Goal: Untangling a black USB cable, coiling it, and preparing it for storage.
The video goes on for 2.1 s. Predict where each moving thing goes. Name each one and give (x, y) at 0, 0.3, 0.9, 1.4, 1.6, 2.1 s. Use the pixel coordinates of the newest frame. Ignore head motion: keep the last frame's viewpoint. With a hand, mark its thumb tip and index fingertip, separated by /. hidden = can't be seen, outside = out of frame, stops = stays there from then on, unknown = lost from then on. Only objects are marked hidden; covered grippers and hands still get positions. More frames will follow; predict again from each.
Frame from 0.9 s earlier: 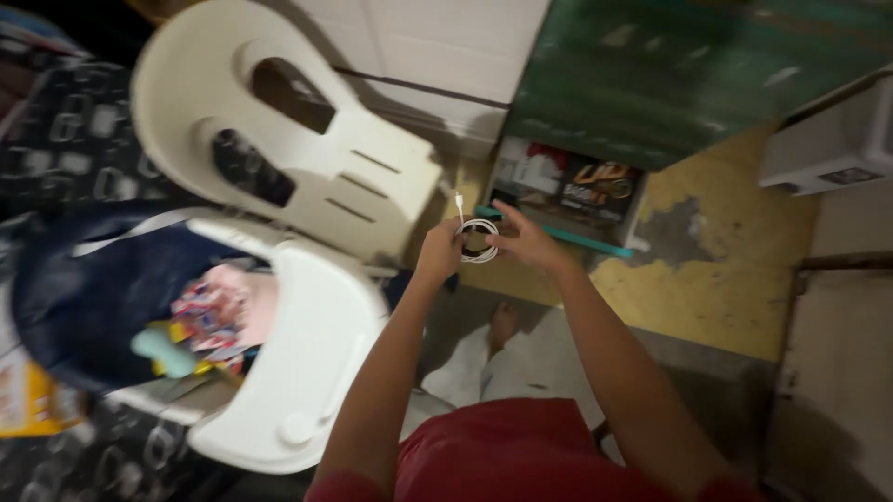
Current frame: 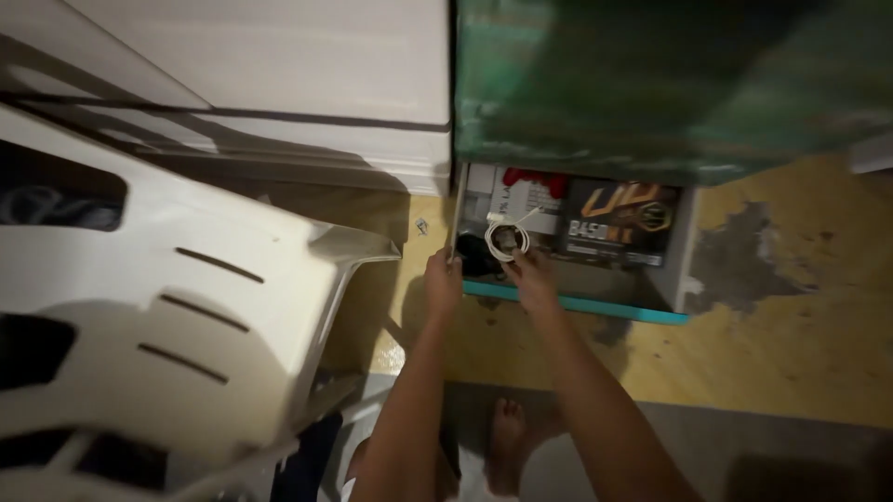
coiled white USB cable: (507, 240) (486, 220) (483, 205) (477, 204) (478, 202) (474, 210)
left hand: (456, 258)/(449, 246) (450, 247)/(446, 237) (462, 246)/(453, 223) (459, 246)/(451, 224) (459, 246)/(451, 225) (456, 253)/(448, 231)
right hand: (516, 248)/(513, 245) (487, 231)/(489, 226) (481, 214)/(483, 216) (487, 215)/(486, 208) (476, 222)/(487, 201) (483, 229)/(484, 227)

